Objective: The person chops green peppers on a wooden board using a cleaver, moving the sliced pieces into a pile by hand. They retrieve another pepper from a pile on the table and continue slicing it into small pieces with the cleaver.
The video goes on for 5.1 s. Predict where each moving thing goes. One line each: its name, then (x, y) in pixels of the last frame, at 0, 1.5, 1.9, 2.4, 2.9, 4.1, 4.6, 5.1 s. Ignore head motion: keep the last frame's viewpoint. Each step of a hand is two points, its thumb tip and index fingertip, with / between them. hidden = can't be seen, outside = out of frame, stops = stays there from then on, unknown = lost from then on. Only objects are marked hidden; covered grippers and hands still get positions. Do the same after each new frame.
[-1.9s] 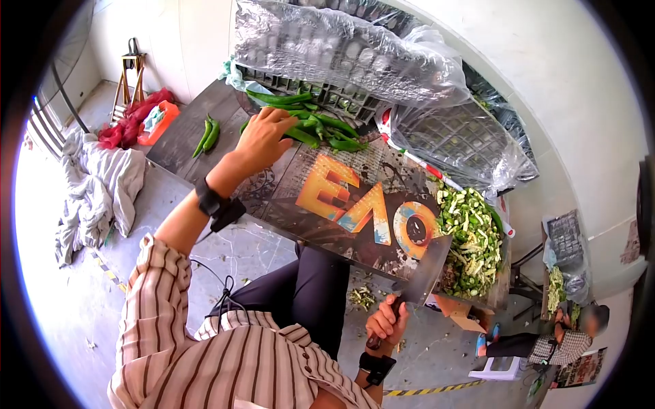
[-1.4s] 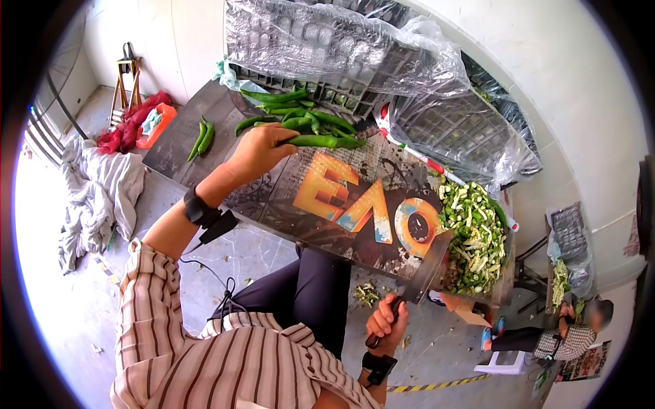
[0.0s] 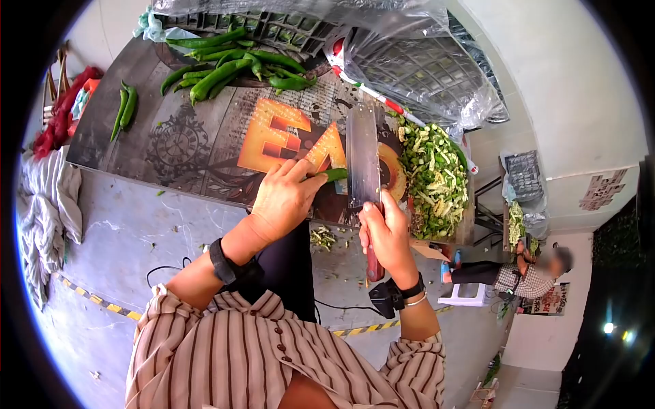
cleaver with dark red handle: (365, 176) (455, 181) (385, 187) (372, 188) (366, 184) (353, 173) (343, 162) (328, 147)
long green pepper: (319, 178) (326, 176) (324, 177) (324, 176) (322, 174) (317, 166) (316, 166) (311, 167)
left hand: (313, 187)/(323, 177) (314, 186)/(331, 179) (322, 190)/(331, 180) (321, 192)/(327, 183) (319, 192)/(324, 185) (319, 201)/(323, 193) (318, 202)/(323, 194) (298, 181)/(304, 169)
right hand: (365, 205)/(361, 202) (438, 208)/(433, 210) (373, 228)/(373, 233) (357, 233)/(361, 231) (355, 231)/(360, 228) (351, 217)/(357, 215) (348, 205)/(355, 203) (343, 186)/(348, 182)

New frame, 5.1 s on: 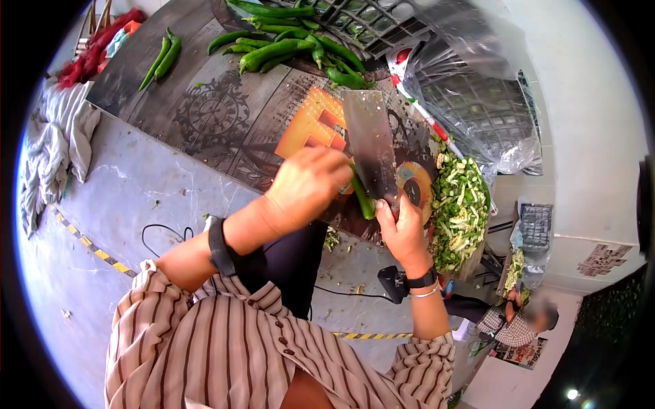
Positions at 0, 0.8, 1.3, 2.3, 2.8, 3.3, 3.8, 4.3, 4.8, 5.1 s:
cleaver with dark red handle: (374, 158) (352, 130) (365, 172) (416, 252) (410, 246) (410, 245) (405, 234) (415, 237) (396, 233) (384, 226)
long green pepper: (354, 176) (349, 170) (351, 177) (358, 181) (363, 183) (358, 195) (355, 188) (354, 193) (348, 190) (345, 182)
left hand: (336, 186)/(346, 176) (327, 170)/(331, 161) (329, 167)/(328, 159) (355, 191)/(380, 185) (365, 190)/(383, 188) (359, 210)/(373, 203) (360, 201)/(373, 197) (356, 209)/(372, 199) (347, 195)/(357, 187) (353, 188)/(362, 182)
right hand: (379, 203)/(384, 199) (363, 173)/(376, 177) (378, 210)/(389, 213) (405, 282)/(404, 287) (399, 275)/(397, 282) (399, 274)/(397, 280) (395, 269)/(393, 274) (418, 264)/(408, 274) (402, 262)/(392, 275) (390, 255)/(381, 265)

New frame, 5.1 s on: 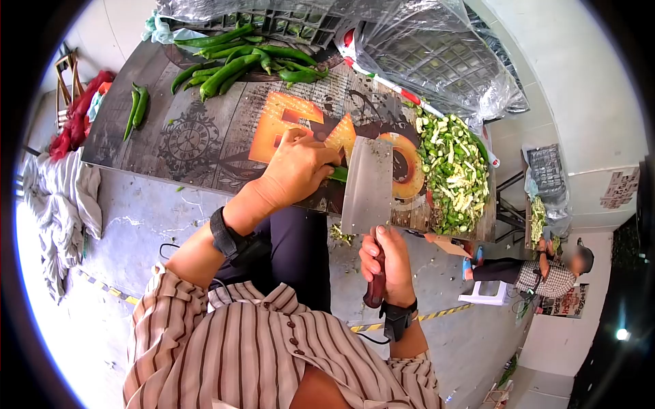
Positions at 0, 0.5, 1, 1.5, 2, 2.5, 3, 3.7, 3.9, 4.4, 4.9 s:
cleaver with dark red handle: (368, 199) (365, 198) (450, 176) (384, 174) (365, 176) (374, 170) (369, 166) (362, 163) (356, 157) (369, 150) (362, 158)
left hand: (329, 171)/(336, 163) (325, 176)/(335, 169) (326, 179)/(332, 174) (334, 180)/(336, 171) (325, 184)/(338, 172) (336, 191)/(348, 182) stops
right hand: (382, 227)/(376, 239) (374, 225)/(365, 235) (433, 216)/(426, 214) (391, 198)/(395, 204) (368, 205)/(379, 211) (380, 201)/(386, 206) (383, 199)/(394, 202) (380, 196)/(393, 200) (372, 190)/(385, 195) (382, 187)/(396, 194) (379, 194)/(390, 198)

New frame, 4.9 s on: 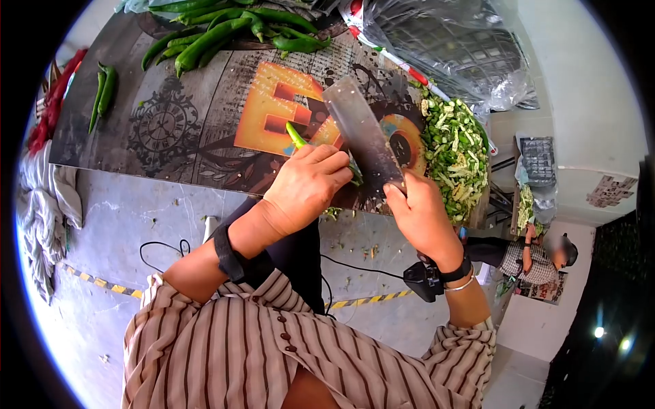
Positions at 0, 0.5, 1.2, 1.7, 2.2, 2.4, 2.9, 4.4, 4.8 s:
cleaver with dark red handle: (368, 146) (361, 153) (356, 141) (429, 151) (424, 244) (411, 256) (391, 236) (393, 212) (388, 211)
long green pepper: (321, 158) (318, 158) (318, 158) (323, 160) (328, 163) (329, 162) (332, 162) (327, 147) (353, 134)
left hand: (333, 184)/(346, 175) (331, 187)/(344, 176) (333, 181)/(348, 173) (335, 180)/(349, 174) (340, 178)/(354, 168) (341, 177)/(354, 167) (342, 174)/(356, 166) (322, 161)/(342, 138) (347, 139)/(359, 135)
right hand: (386, 189)/(397, 193) (382, 191)/(394, 194) (373, 179)/(386, 187) (421, 178)/(418, 190) (416, 260)/(409, 261) (403, 268)/(395, 270) (384, 250)/(375, 251) (389, 230)/(383, 235) (383, 230)/(373, 235)

